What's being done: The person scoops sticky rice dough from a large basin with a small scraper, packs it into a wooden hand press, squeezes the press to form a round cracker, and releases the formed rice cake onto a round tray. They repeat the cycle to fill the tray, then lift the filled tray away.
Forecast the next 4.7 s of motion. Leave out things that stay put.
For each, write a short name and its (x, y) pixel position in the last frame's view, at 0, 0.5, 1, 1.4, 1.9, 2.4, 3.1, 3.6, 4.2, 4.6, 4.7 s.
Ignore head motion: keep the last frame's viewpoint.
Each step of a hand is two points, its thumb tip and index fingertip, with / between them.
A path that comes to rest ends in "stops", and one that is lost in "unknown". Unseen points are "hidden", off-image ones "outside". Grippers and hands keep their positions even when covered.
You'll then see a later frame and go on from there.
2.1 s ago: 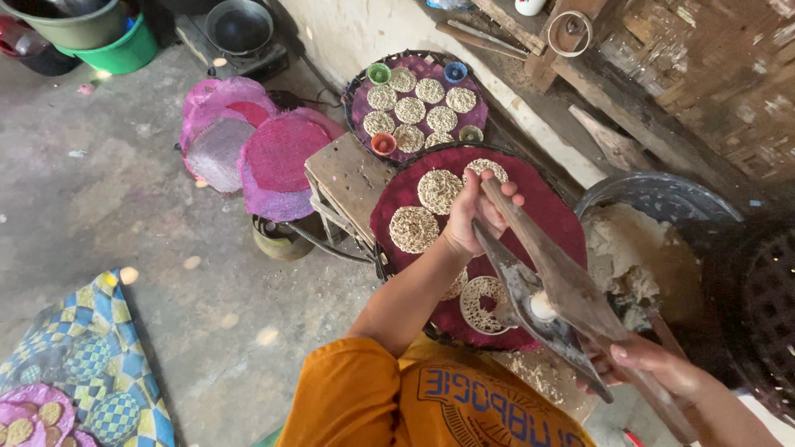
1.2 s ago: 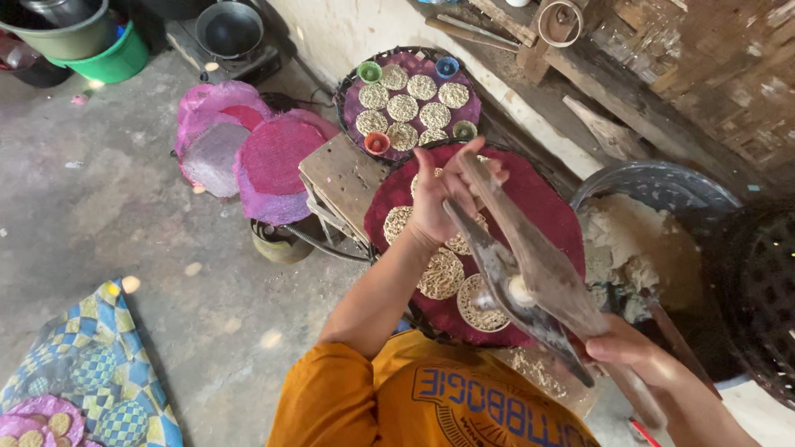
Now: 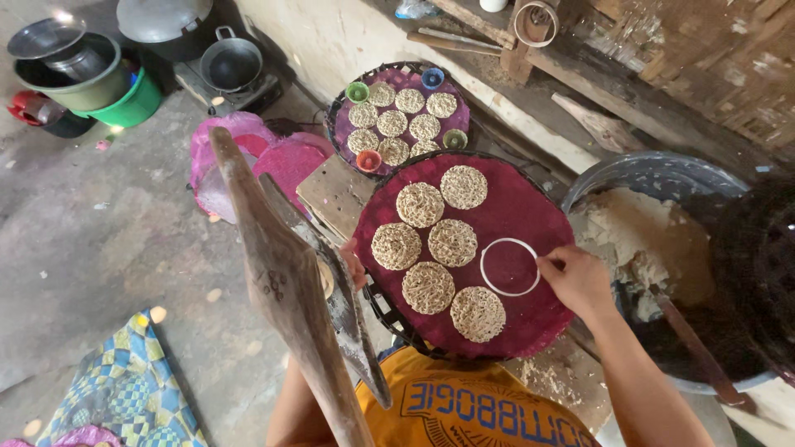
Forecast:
wooden press plunger with white piston: (286, 283) (295, 272) (303, 267) (315, 268) (336, 270) (333, 279) (550, 243) (638, 247) (556, 260) (572, 250) (575, 258)
wooden press base with metal barrel: (333, 286) (345, 283) (353, 288) (364, 296) (386, 308) (384, 315) (497, 251) (577, 263) (523, 273) (536, 260) (540, 265)
white ring mold: (509, 267) (497, 279) (497, 279) (497, 279) (497, 279) (496, 288) stops
round woven tray with maroon cloth: (462, 256) (463, 254) (467, 259) (488, 257) stops
left hand: (342, 256)/(350, 271) (350, 248)/(351, 264) (350, 258)/(365, 239) (359, 262)/(375, 244) (369, 261)/(386, 243) (351, 262)/(382, 253) (490, 279)/(496, 206) (482, 114)/(544, 101) (440, 140)/(481, 145) (461, 130)/(495, 142) (467, 141)/(501, 155)
right hand: (539, 263)/(546, 264) (542, 250)/(556, 255) (563, 263)/(560, 263) (537, 344)/(530, 339) (529, 300)/(540, 301) (519, 279)/(532, 280) (588, 308)/(521, 294) (684, 275)/(621, 304) (601, 289)/(577, 309) (609, 282)/(605, 314) (616, 292)/(612, 326)

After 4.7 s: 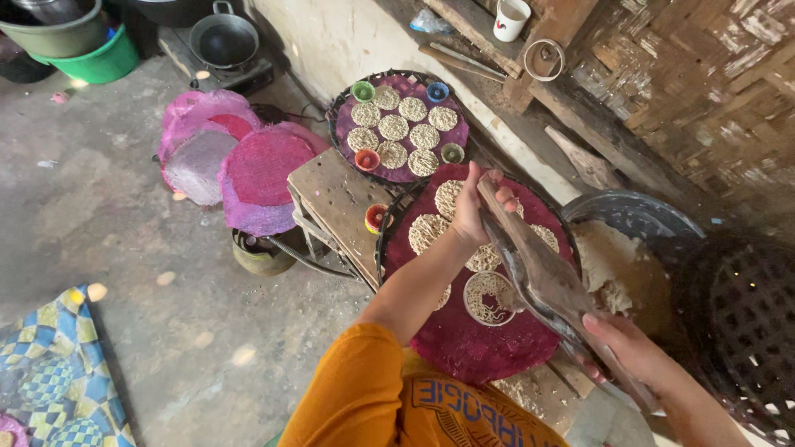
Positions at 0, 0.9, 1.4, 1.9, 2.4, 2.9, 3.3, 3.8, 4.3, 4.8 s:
wooden press plunger with white piston: (555, 281) (563, 281) (413, 266) (370, 270) (368, 271) (374, 272) (372, 272) (407, 272) (579, 279) (584, 291)
wooden press base with metal barrel: (522, 283) (529, 284) (470, 294) (405, 304) (405, 321) (406, 306) (407, 294) (477, 287) (545, 280) (554, 296)
white ring mold: (491, 298) (491, 298) (491, 298) (486, 299) (489, 304) (495, 295) (543, 299) stops
left hand: (469, 157)/(499, 175) (487, 199)/(525, 190) (421, 305)/(420, 247) (392, 263)/(381, 217) (390, 255)/(378, 213) (401, 283)/(371, 216) (396, 281)/(374, 221) (426, 295)/(424, 247) (524, 151)/(574, 157) (510, 167)/(549, 175)
right hand: (587, 316)/(579, 348) (589, 335)/(573, 341) (525, 334)/(510, 314) (511, 299)/(517, 302) (509, 299)/(519, 303) (515, 294)/(525, 297) (563, 302)/(573, 305) (563, 295)/(565, 294) (615, 313)/(568, 325) (615, 317)/(602, 364)

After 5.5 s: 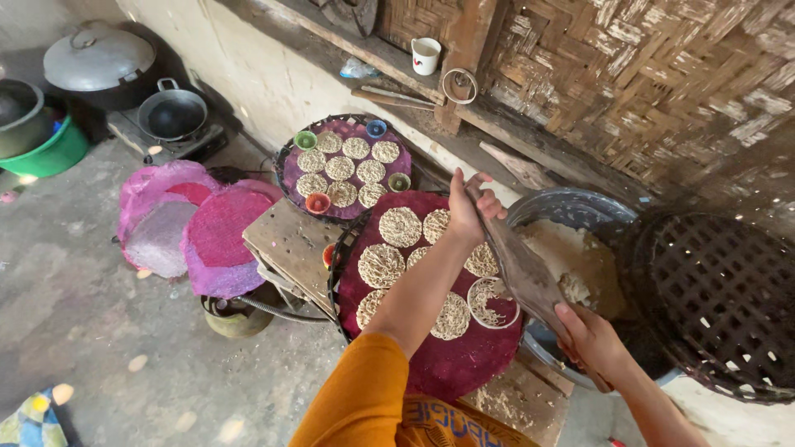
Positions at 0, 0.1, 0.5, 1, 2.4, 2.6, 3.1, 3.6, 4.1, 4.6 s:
wooden press plunger with white piston: (529, 276) (533, 277) (535, 277) (571, 278) (559, 274) (558, 309) (526, 357) (551, 361) (541, 340) (539, 346)
wooden press base with metal barrel: (506, 279) (510, 280) (509, 279) (545, 280) (452, 264) (433, 274) (505, 309) (543, 322) (525, 294) (533, 298)
long wooden-handled scraper: hidden hidden hidden hidden hidden hidden (647, 335) (666, 323) (702, 300) (692, 339)
lump of rice dough: hidden hidden hidden hidden hidden hidden (585, 279) (572, 317) (543, 277) (551, 293)
left hand: (457, 163)/(491, 174) (460, 163)/(499, 173) (499, 252)/(505, 247) (514, 282)/(509, 265) (497, 256)/(501, 222) (467, 281)/(471, 245) (517, 334)/(525, 296) (535, 330)/(546, 303) (528, 290)/(526, 273) (532, 296)/(531, 280)
right hand: (561, 305)/(558, 332) (566, 308)/(563, 339) (567, 312)/(555, 345) (599, 325)/(572, 348) (587, 304)/(588, 291) (580, 326)/(579, 320) (661, 359)/(647, 339) (705, 352)/(685, 310) (718, 332)/(729, 313) (654, 341)/(646, 314)

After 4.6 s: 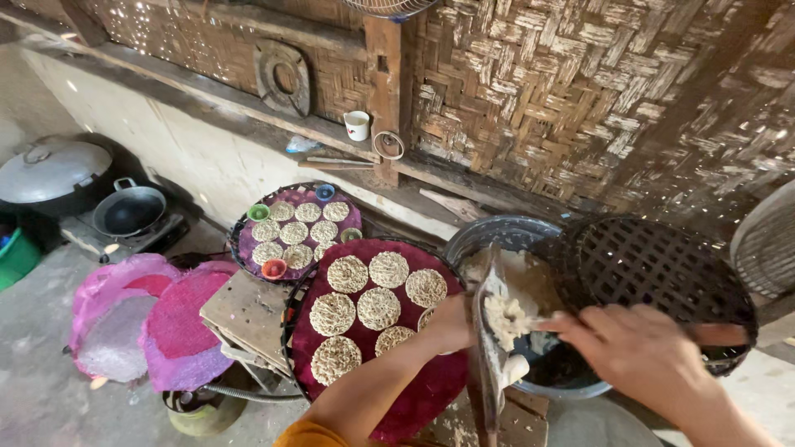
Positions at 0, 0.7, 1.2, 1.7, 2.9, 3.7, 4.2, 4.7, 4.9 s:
wooden press plunger with white piston: (504, 372) (500, 363) (507, 378) (514, 373) (509, 364) (493, 345) (551, 335) (525, 308) (532, 308)
wooden press base with metal barrel: (489, 325) (479, 315) (494, 325) (502, 326) (479, 275) (433, 274) (435, 330) (452, 343) (448, 332)
long wooden-handled scraper: (609, 329) (612, 318) (606, 310) (608, 309) (547, 357) hidden hidden hidden hidden
lump of rice dough: (504, 318) (490, 303) (507, 314) (507, 307) (482, 274) (434, 269) (437, 332) (455, 346) (452, 334)
left hand: (488, 324)/(485, 309) (483, 314)/(479, 296) (494, 322)/(492, 301) (500, 321)/(498, 303) (490, 284)/(483, 275) (458, 263)/(463, 252) (447, 346)/(453, 282) (452, 352)/(455, 316) (447, 338)/(450, 309)
right hand: (582, 339)/(569, 315) (596, 324)/(614, 309) (581, 325)/(571, 299) (607, 323)/(609, 298) (556, 354)/(567, 343) (586, 326)/(587, 312) (585, 347)/(511, 319) (544, 305)/(505, 305) (537, 316)/(523, 279)

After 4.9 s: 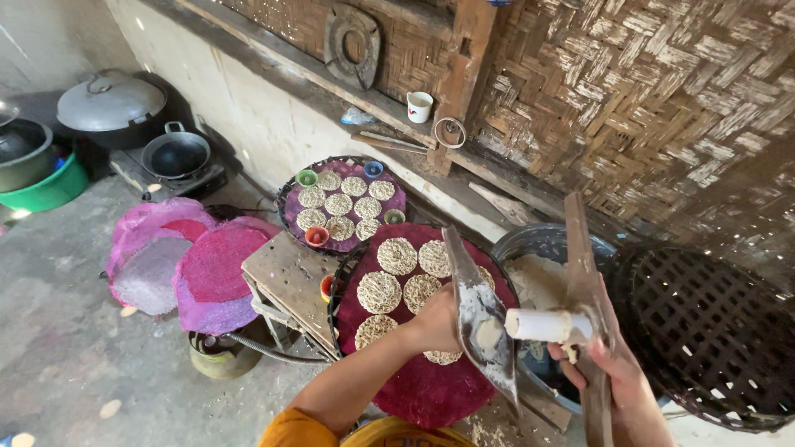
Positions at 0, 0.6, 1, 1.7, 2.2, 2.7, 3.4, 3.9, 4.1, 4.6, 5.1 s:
wooden press plunger with white piston: (584, 325) (571, 331) (574, 300) (567, 296) (570, 311) (637, 327) (561, 304) (546, 315) (557, 327) (535, 338) (570, 332)
wooden press base with metal barrel: (484, 330) (504, 329) (518, 315) (518, 313) (518, 308) (549, 333) (521, 319) (511, 325) (525, 339) (501, 342) (531, 340)
left hand: (482, 336)/(491, 308) (483, 343)/(474, 329) (519, 341)/(509, 333) (515, 337)/(514, 323) (512, 328)/(514, 298) (534, 256)/(565, 156) (460, 193)/(492, 196) (447, 206)/(468, 214) (461, 220)/(480, 228) (445, 223)/(465, 236) (448, 220)/(499, 224)
right hand: (591, 334)/(577, 294) (550, 348)/(590, 279) (606, 311)/(573, 299) (568, 304)/(570, 287) (593, 375)/(552, 347) (676, 396)/(568, 382) (596, 348)/(554, 352) (580, 366)/(559, 374) (598, 376)/(583, 385) (568, 395)/(558, 411) (604, 387)/(578, 387)

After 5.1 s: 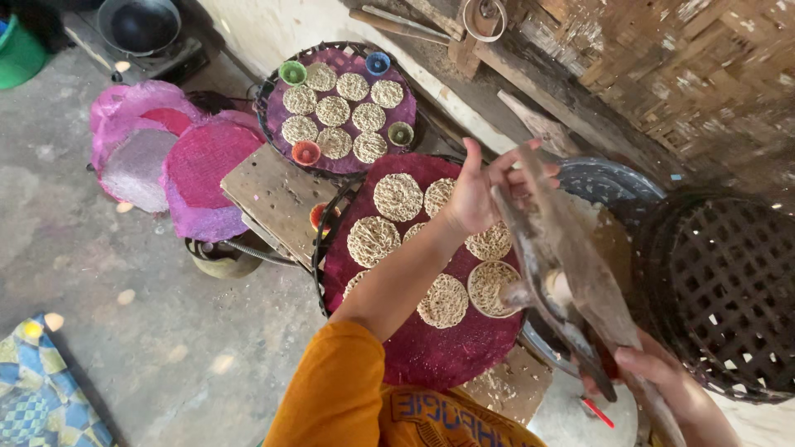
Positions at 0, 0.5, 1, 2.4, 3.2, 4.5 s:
wooden press plunger with white piston: (590, 283) (413, 254) (177, 316) (468, 269) (461, 303) (462, 317)
wooden press base with metal barrel: (544, 291) (400, 299) (244, 308) (426, 280) (437, 321) (437, 326)
white ring mold: (494, 288) (490, 280) (492, 274) (415, 332) stops
left hand: (468, 139)/(532, 148) (440, 261)/(431, 208) (295, 294)/(275, 294) (421, 301)/(424, 241) (319, 202)/(364, 185) (329, 207)/(373, 215)
right hand: (616, 349)/(584, 337) (523, 272)/(529, 271) (517, 269)/(525, 270) (505, 331)/(456, 324) (505, 317)/(497, 357) (504, 338)/(499, 344)

